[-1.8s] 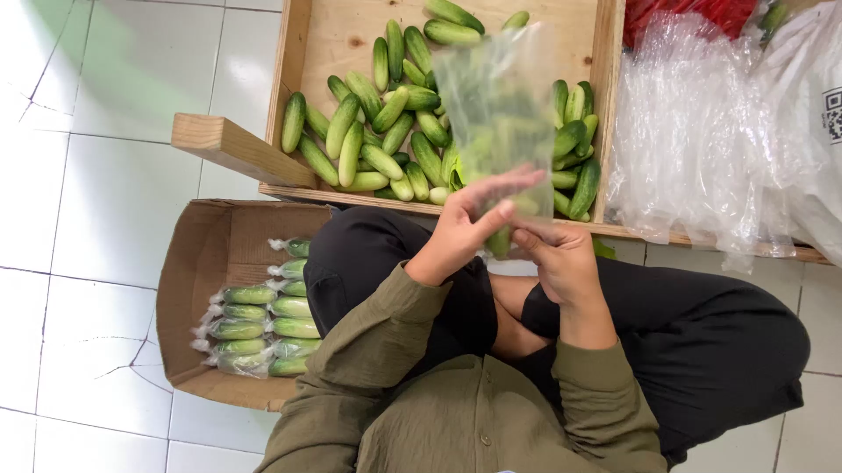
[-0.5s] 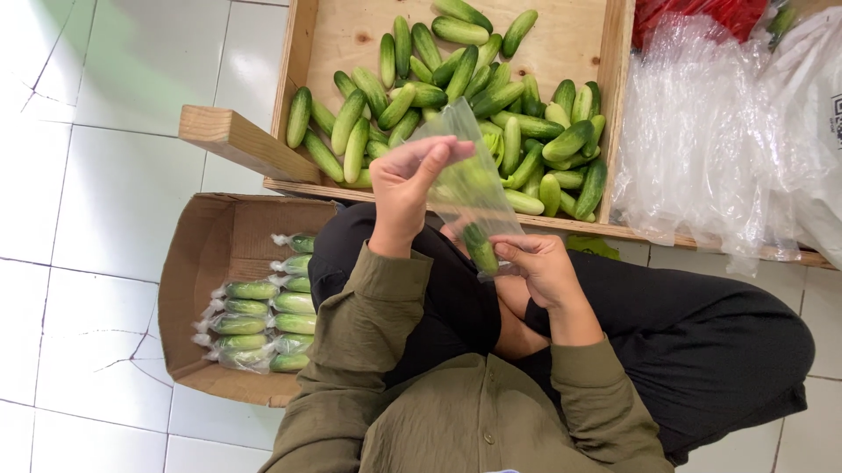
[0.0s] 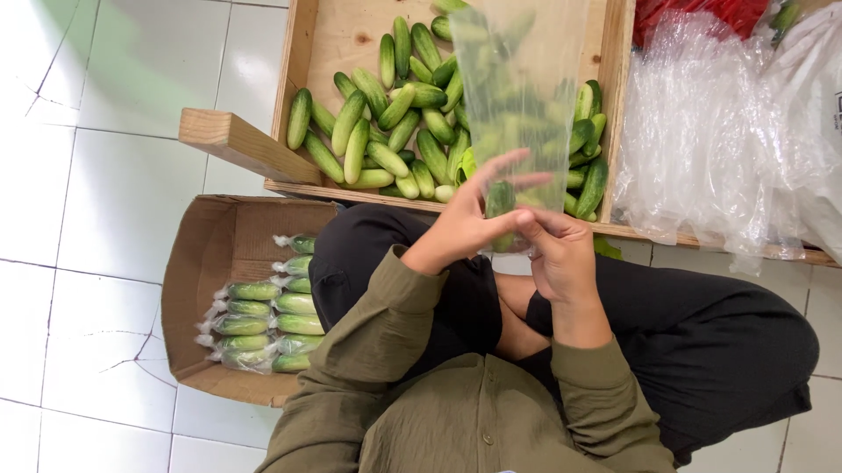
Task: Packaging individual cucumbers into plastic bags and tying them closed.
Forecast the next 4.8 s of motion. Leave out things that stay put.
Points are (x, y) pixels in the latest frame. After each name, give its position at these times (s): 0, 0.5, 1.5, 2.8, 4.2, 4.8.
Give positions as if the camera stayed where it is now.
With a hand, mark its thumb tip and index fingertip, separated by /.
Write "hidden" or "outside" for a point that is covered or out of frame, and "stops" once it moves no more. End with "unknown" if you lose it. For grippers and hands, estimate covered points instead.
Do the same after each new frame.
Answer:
cucumber in clear plastic bag: (500, 210) (488, 201) (487, 194) (494, 195) (477, 221) (487, 260)
left hand: (535, 226)/(528, 147) (515, 191)/(528, 154) (496, 182)/(519, 167) (495, 176)/(518, 171) (470, 158)/(486, 163) (514, 197)/(513, 235)
right hand: (521, 215)/(521, 204) (556, 214)/(540, 199) (503, 250)/(514, 210) (488, 227)/(492, 212) (498, 237)/(499, 216) (524, 223)/(514, 203)

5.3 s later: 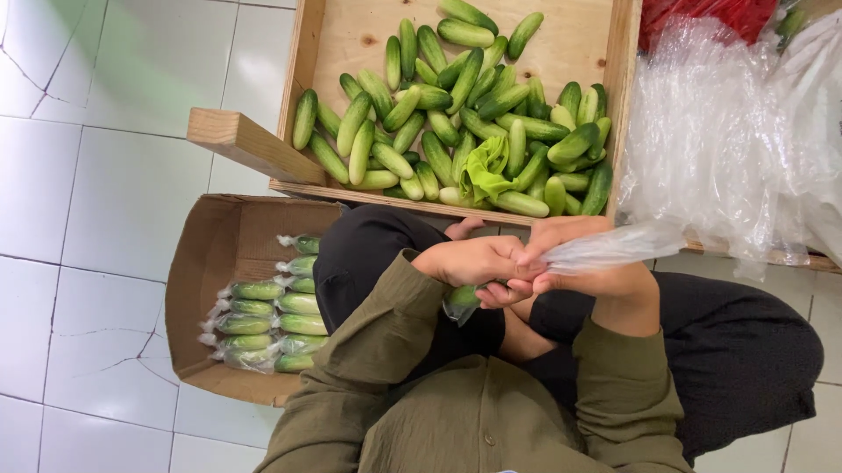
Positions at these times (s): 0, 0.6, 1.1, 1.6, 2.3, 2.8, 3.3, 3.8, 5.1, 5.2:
cucumber in clear plastic bag: (471, 292) (474, 284) (507, 263) (543, 229) (531, 252) (543, 245) (500, 213) (528, 216) stops
left hand: (543, 270)/(509, 288) (546, 263)/(508, 278) (554, 263)/(573, 266) (545, 236)/(553, 228) (549, 240)/(559, 233) (533, 199)/(531, 194) (498, 185)/(494, 181) (521, 200)/(518, 197) (535, 221)/(532, 214) (534, 220)/(532, 212)
right hand: (531, 288)/(525, 263) (616, 227)/(616, 216) (625, 250)/(614, 254) (590, 228)/(601, 214) (555, 212)/(554, 204) (517, 228)/(517, 233) (502, 209)/(506, 197) (516, 205)/(520, 209) (549, 201)/(537, 188) (547, 203)/(537, 188)

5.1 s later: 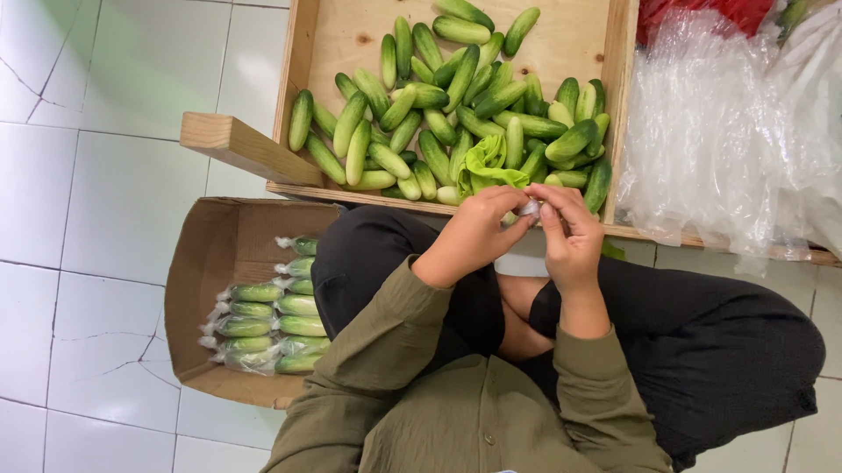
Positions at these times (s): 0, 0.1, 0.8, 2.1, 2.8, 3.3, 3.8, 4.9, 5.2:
cucumber in clear plastic bag: (518, 215) (518, 215) (511, 211) (532, 244) (534, 242) (539, 239) (540, 240) (540, 237) (539, 245)
left hand: (532, 220)/(529, 213) (531, 219)/(528, 211) (523, 205)/(528, 198) (565, 262)/(560, 252) (560, 233)/(538, 265) (559, 227)/(539, 263) (556, 224)/(543, 256) (560, 224)/(547, 250) (557, 213)/(546, 252)
right hand: (545, 200)/(533, 187) (543, 202)/(532, 187) (528, 203)/(530, 205) (584, 204)/(568, 218) (577, 203)/(568, 216) (579, 203)/(569, 214) (577, 201)/(567, 215) (587, 206)/(575, 213) (610, 199)/(597, 211)

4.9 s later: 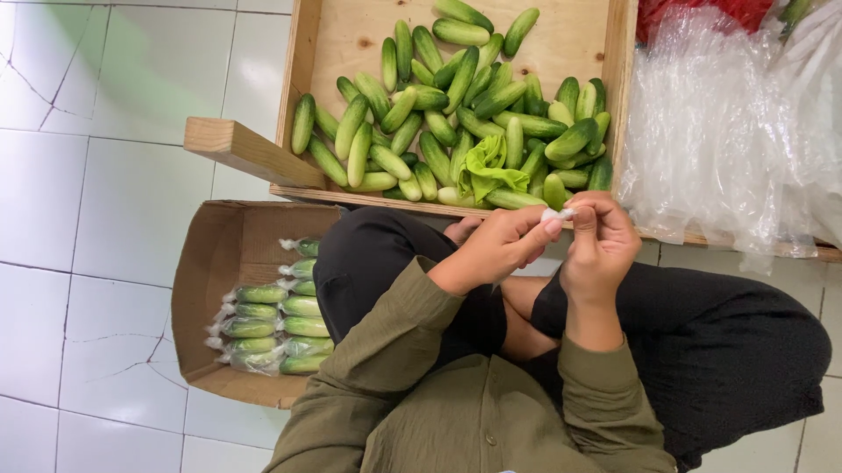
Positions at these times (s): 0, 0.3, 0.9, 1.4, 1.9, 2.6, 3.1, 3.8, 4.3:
cucumber in clear plastic bag: (537, 234) (536, 242) (507, 212) (494, 221) (483, 205) (268, 255) (254, 272) (269, 270) (248, 273)
left hand: (556, 221)/(544, 247) (553, 210)/(543, 249) (492, 164)/(511, 161) (470, 164)/(490, 167) (465, 159)/(479, 154) (224, 233)/(246, 222) (266, 287)/(253, 287) (270, 287)/(246, 285) (276, 286)/(249, 283)
right hand: (583, 203)/(572, 210) (607, 196)/(594, 208) (532, 215)/(501, 227) (514, 210)/(485, 238) (507, 208)/(493, 221) (289, 276)/(277, 233) (274, 278)/(262, 259) (289, 270)/(283, 259) (273, 279)/(264, 269)

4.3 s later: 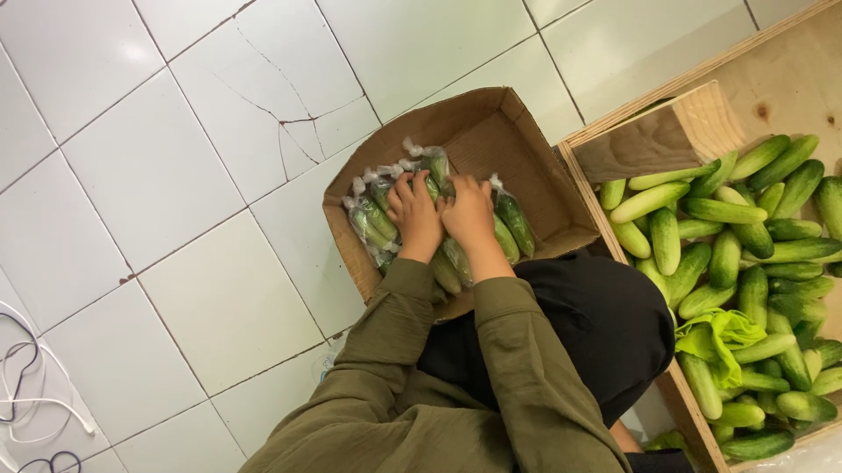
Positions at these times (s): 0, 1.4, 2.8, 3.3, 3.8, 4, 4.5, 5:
cucumber in clear plastic bag: (439, 173) (467, 198) stops
lime green cloth: (716, 342) (738, 353) (781, 470) (764, 456) (746, 450) (739, 444) (740, 469) (756, 468)
pale green cucumber: (666, 240) (666, 240) (679, 264) outside outside outside outside outside
left hand: (438, 201)/(425, 177) (656, 309)/(676, 297) (681, 247)/(670, 246) (803, 385)/(834, 342) (814, 415)/(820, 455) (830, 438)/outside outside outside
right hand: (449, 200)/(449, 180) (716, 352)/(733, 339) outside outside outside outside outside outside

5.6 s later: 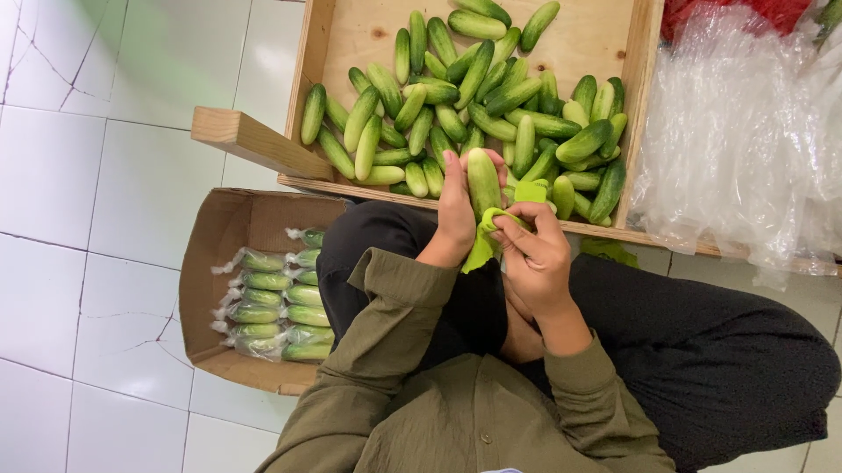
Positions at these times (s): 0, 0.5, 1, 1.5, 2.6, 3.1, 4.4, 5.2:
lime green cloth: (492, 231) (499, 229) (479, 245) (490, 246) (501, 224) (512, 216) (537, 205) (523, 217)
pale green cucumber: (483, 187) (494, 190) (475, 188) (503, 192) (487, 193) (499, 196) (516, 228) (506, 210)
left hand: (448, 154)/(504, 161) (501, 163)/(518, 178) (459, 144)/(479, 152) (505, 169)/(523, 179) (482, 160)/(493, 166) (497, 155)/(510, 172) (525, 178)/(533, 184) (507, 169)/(517, 171)
right hand: (493, 224)/(496, 215) (505, 214)/(506, 205) (477, 237)/(478, 236) (502, 229)/(504, 222) (494, 224)/(507, 202) (512, 214)/(527, 189) (539, 204)/(557, 176) (529, 213)/(527, 185)

